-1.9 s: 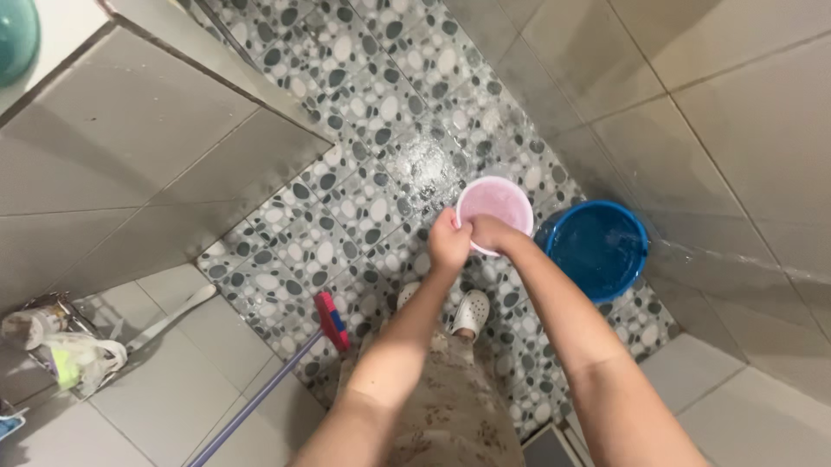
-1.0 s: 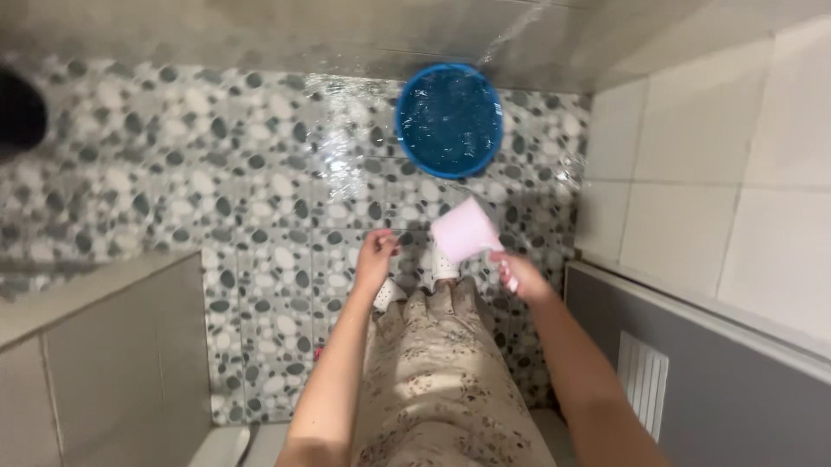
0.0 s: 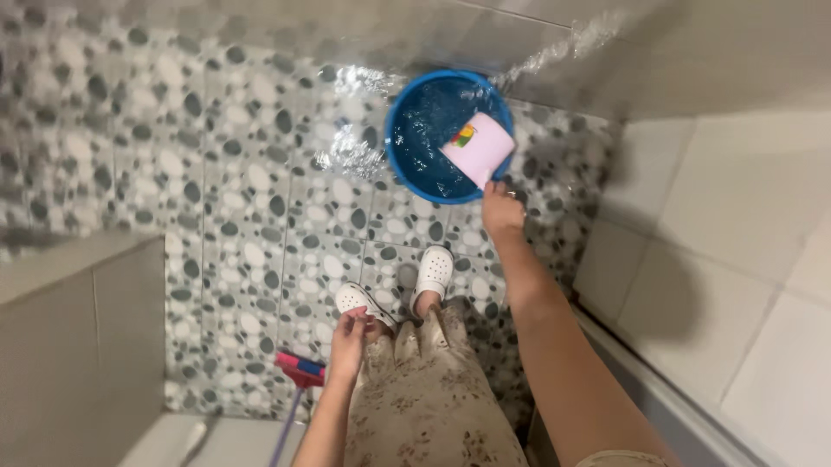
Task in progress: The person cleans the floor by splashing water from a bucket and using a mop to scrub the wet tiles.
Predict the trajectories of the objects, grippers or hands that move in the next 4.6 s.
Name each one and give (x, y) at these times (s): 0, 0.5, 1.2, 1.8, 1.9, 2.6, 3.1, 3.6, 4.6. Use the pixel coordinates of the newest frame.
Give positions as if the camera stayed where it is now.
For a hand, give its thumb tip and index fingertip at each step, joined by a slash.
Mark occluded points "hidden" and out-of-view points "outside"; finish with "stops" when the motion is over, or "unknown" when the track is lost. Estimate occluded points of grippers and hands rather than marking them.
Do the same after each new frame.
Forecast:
pink plastic water dipper: (478, 149) (431, 158) (401, 411) outside (362, 464) outside (455, 157) (427, 151) (11, 176)
left hand: (363, 317)/(367, 312) (375, 357)/(378, 350) outside/(398, 455) outside outside outside/(385, 459) (384, 382)/(386, 371) (392, 321)/(392, 315) (120, 360)/(129, 347)
right hand: (492, 200)/(495, 190) (455, 169)/(457, 188) (423, 403)/(435, 383) outside/(376, 457) (352, 460)/(373, 451) (275, 439)/outside (461, 200)/(472, 180) (434, 166)/(443, 173) (82, 200)/(115, 212)

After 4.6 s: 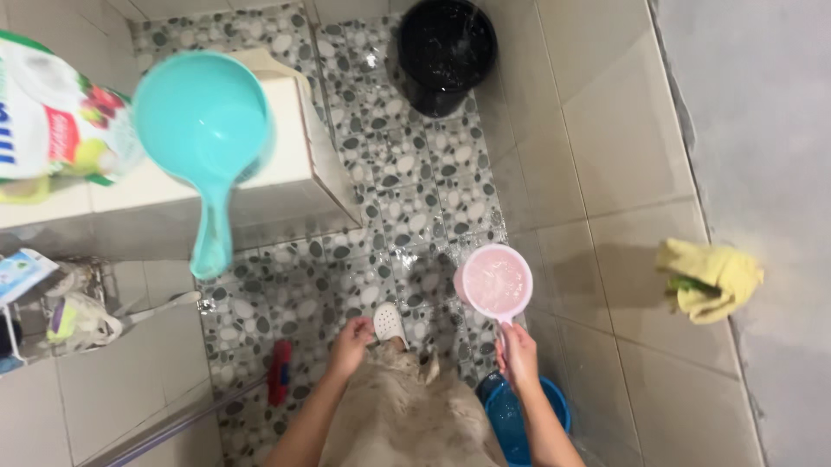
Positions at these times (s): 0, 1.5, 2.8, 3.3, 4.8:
pink plastic water dipper: (496, 283) (325, 90) (328, 76) (265, 113) (329, 112)
left hand: (372, 322)/(373, 317) (378, 156)/(379, 158) (365, 130)/(366, 130) (326, 81)/(324, 82) (388, 145)/(382, 145)
right hand: (506, 326)/(499, 335) (350, 86)/(358, 89) (360, 65)/(347, 56) (258, 98)/(259, 100) (327, 93)/(340, 91)

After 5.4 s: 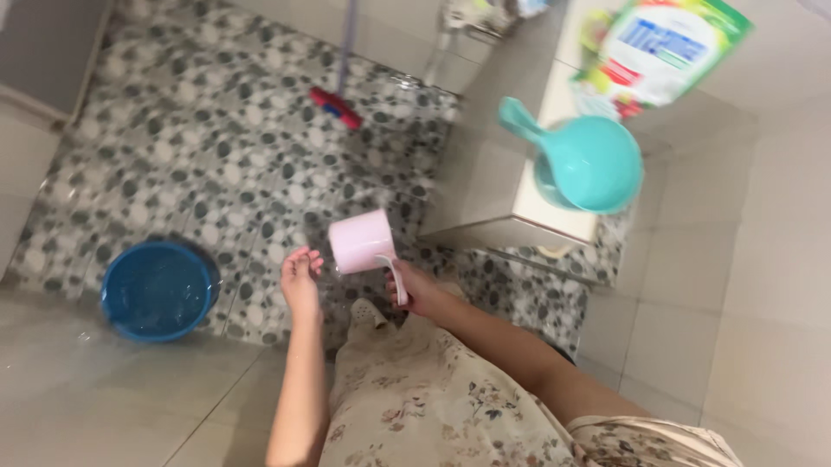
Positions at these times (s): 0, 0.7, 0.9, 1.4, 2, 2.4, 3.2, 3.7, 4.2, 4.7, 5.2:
pink plastic water dipper: (362, 243) (183, 266) (156, 280) (180, 299) (248, 266) (417, 278) (555, 270) (556, 185) (556, 200) (583, 146) (630, 156)
left hand: (305, 255)/(309, 249) (235, 334)/(235, 329) (262, 342)/(264, 336) (283, 351)/(285, 344) (257, 329)/(253, 328) (291, 261)/(285, 256) (517, 276)/(516, 274) (543, 270)/(542, 267) (562, 258)/(561, 257) (565, 248)/(561, 249) (577, 244)/(574, 245)
right hand: (395, 261)/(390, 276) (228, 257)/(215, 252) (203, 262)/(187, 263) (189, 283)/(206, 281) (286, 252)/(290, 262) (466, 292)/(459, 307) (570, 292)/(564, 306) (561, 192)/(560, 208) (568, 221)/(565, 220) (599, 155)/(596, 154) (634, 171)/(628, 178)

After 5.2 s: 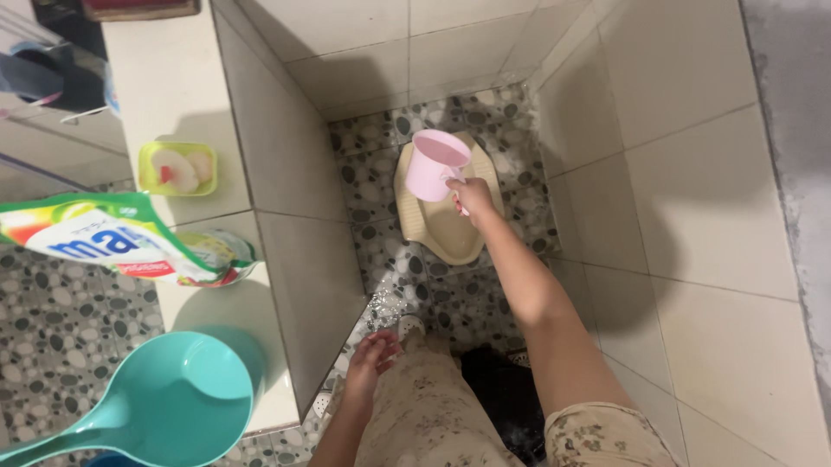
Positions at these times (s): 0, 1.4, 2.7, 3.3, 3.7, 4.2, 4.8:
pink plastic water dipper: (436, 165) (421, 346) outside (34, 439) (48, 451) outside outside
left hand: (381, 341)/(389, 334) (329, 429)/(342, 417) outside outside outside outside outside
right hand: (448, 180)/(450, 189) (430, 377)/(419, 387) outside/(129, 456) (71, 432)/(60, 425) (50, 433)/(83, 420) outside outside

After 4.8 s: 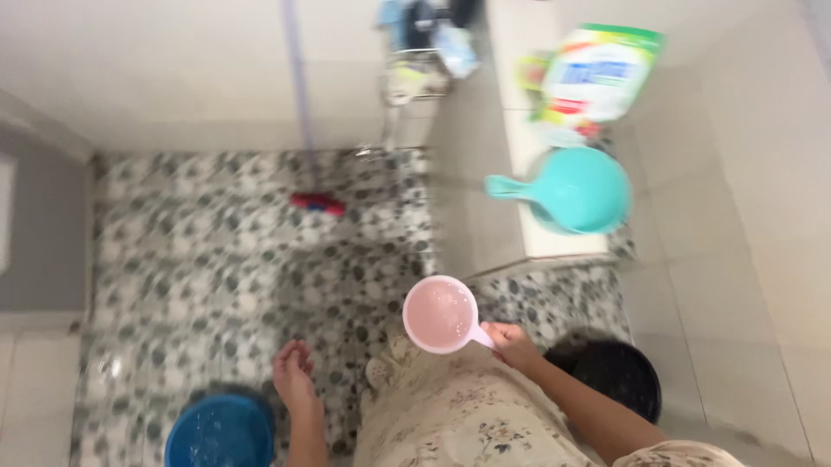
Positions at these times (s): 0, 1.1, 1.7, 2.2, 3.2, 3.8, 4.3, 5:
pink plastic water dipper: (441, 315) (594, 255) (638, 273) (693, 197) (569, 300) (386, 307) (257, 337) (207, 436)
left hand: (295, 349)/(298, 341) (628, 240)/(624, 232) (641, 227)/(635, 220) (651, 227)/(644, 218) (646, 300)/(645, 286) (359, 330)/(362, 326) (194, 404)/(197, 395) (259, 463)/(261, 456)
right hand: (484, 325)/(484, 344) (601, 264)/(596, 283) (634, 275)/(633, 284) (670, 206)/(681, 204) (588, 313)/(585, 314) (405, 338)/(396, 351) (294, 348)/(296, 353) (226, 395)/(218, 404)

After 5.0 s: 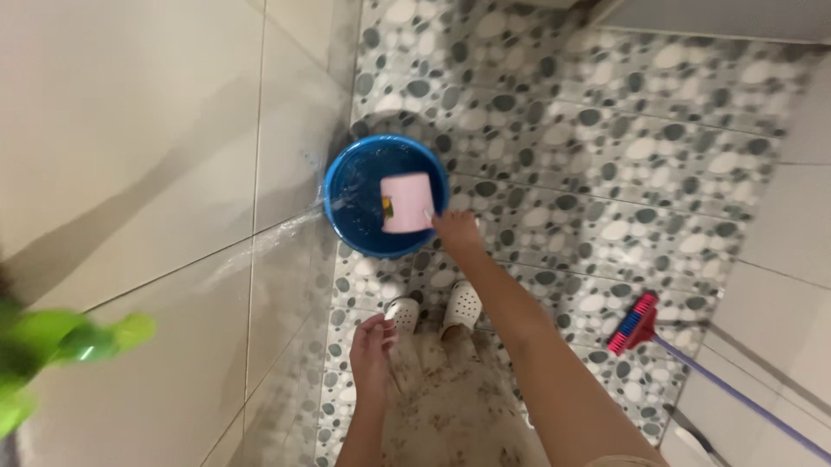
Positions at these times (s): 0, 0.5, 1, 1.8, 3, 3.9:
pink plastic water dipper: (408, 204) (384, 209) (440, 301) outside outside outside
left hand: (376, 327)/(382, 319) (363, 338)/(368, 332) (375, 327)/(383, 319) outside outside outside
right hand: (450, 238)/(441, 221) (402, 222)/(410, 230) (491, 330)/(486, 326) outside outside outside

